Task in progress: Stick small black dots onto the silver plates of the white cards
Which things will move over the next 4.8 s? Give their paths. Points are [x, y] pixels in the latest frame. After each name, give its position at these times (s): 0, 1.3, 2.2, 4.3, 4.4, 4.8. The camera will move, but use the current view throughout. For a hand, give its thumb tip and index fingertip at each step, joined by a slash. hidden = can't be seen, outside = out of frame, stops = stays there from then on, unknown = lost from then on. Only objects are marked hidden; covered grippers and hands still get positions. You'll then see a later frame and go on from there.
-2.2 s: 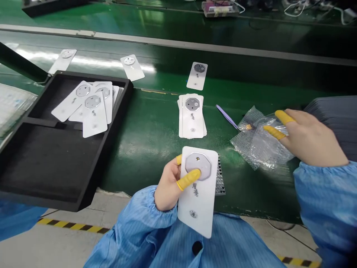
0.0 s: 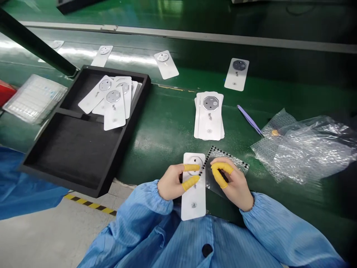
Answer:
white card with silver plate: [194, 186] [212, 195] [213, 184] [208, 110] stops
white card with silver plate: [237, 74] [237, 74] [237, 74] hidden hidden [182, 188]
left hand: [197, 177]/[198, 167] [212, 193]/[209, 204] [213, 171]/[213, 162] unknown
right hand: [216, 172]/[213, 169] [220, 194]/[211, 184] [220, 178]/[229, 152] unknown

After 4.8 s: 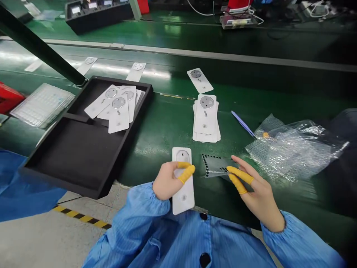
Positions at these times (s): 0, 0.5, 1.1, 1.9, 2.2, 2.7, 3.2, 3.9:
white card with silver plate: [182, 181] [201, 192] [196, 188] [188, 181] [192, 182] [194, 177] [192, 178] [172, 162]
clear sheet of black dots: [219, 166] [219, 169] [218, 168] [215, 162] [215, 162] [215, 162] [215, 162] [212, 173]
left hand: [195, 170]/[194, 168] [211, 181]/[211, 184] [201, 182]/[206, 177] [202, 187]/[195, 162] [206, 193]/[205, 182] [208, 199]/[205, 171] [205, 184]/[200, 162] [176, 165]/[171, 156]
right hand: [232, 179]/[226, 168] [216, 184]/[207, 175] [209, 184]/[203, 175] [217, 188]/[202, 180] [223, 195]/[204, 184] [220, 197]/[208, 184] [209, 201]/[202, 180] [219, 178]/[220, 160]

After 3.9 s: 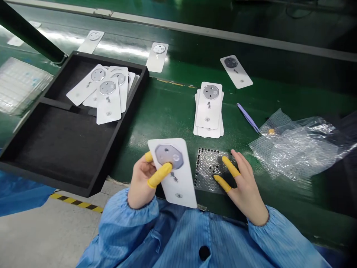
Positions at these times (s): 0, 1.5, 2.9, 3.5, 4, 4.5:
white card with silver plate: [173, 173] [210, 198] [193, 200] [213, 205] [213, 198] [216, 201]
clear sheet of black dots: [213, 170] [220, 164] [216, 162] [210, 153] stops
left hand: [175, 166]/[170, 154] [214, 178]/[215, 172] [186, 169]/[170, 143] [220, 204]/[219, 187] [220, 198]/[214, 194] [222, 203]/[221, 180]
right hand: [220, 175]/[223, 158] [215, 174]/[208, 167] [225, 163]/[224, 156] [229, 192]/[211, 179] [232, 199]/[214, 181] [222, 198]/[209, 178]

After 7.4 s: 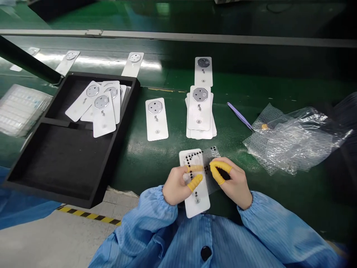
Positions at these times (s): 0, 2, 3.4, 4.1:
white card with silver plate: [194, 183] [200, 181] [198, 191] [195, 186]
clear sheet of black dots: [202, 164] [208, 157] [198, 162] [199, 155]
left hand: [201, 177]/[201, 171] [204, 186]/[182, 141] [203, 179]/[210, 175] [192, 185]/[194, 175]
right hand: [213, 171]/[209, 168] [208, 189]/[199, 177] [211, 179]/[203, 174] [220, 183]/[217, 173]

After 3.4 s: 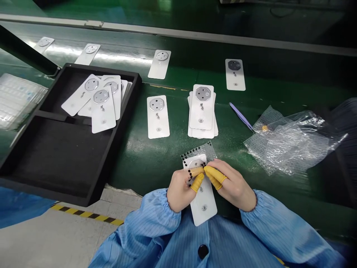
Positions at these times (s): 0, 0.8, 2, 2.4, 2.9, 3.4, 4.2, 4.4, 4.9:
white card with silver plate: [200, 189] [200, 184] [209, 195] [209, 197] [211, 192] [210, 191] [179, 153] [158, 118] [157, 115]
white card with silver plate: [235, 74] [235, 74] [235, 74] [235, 74] [235, 74] [235, 74] [235, 74] [253, 70] [302, 56]
clear sheet of black dots: [200, 161] [202, 153] stops
left hand: [205, 177]/[211, 174] [197, 184]/[198, 173] [212, 192]/[206, 199] [210, 190]/[206, 202] [210, 186]/[210, 193] [210, 181]/[216, 182] [174, 127]/[172, 137] [155, 104]/[151, 106] [177, 119]/[159, 98]
right hand: [212, 178]/[205, 173] [225, 182]/[223, 171] [216, 190]/[206, 174] [216, 191]/[203, 176] [221, 188]/[209, 170] [224, 174]/[236, 153] [230, 124]/[235, 102] unknown

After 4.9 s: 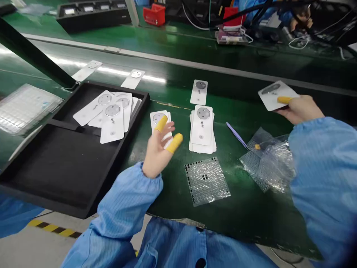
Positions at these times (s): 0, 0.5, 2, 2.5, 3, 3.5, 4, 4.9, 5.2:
white card with silver plate: [278, 95] [171, 174] [204, 197] [204, 194] [186, 182] [203, 192] [202, 196] [209, 195] [210, 188]
clear sheet of black dots: [207, 181] [203, 184] [220, 184] [221, 186] [219, 184] [225, 177] stops
left hand: [182, 136]/[166, 117] [171, 166]/[169, 156] [209, 194]/[208, 192] [204, 192]/[209, 188] [185, 186]/[176, 160] [208, 205]/[206, 180] [209, 199]/[201, 179] [210, 190]/[206, 183] [209, 189]/[208, 183]
right hand: [282, 92]/[266, 101] [216, 199]/[206, 188] [216, 193]/[210, 188] [211, 193]/[206, 185] [217, 183]/[215, 180] unknown

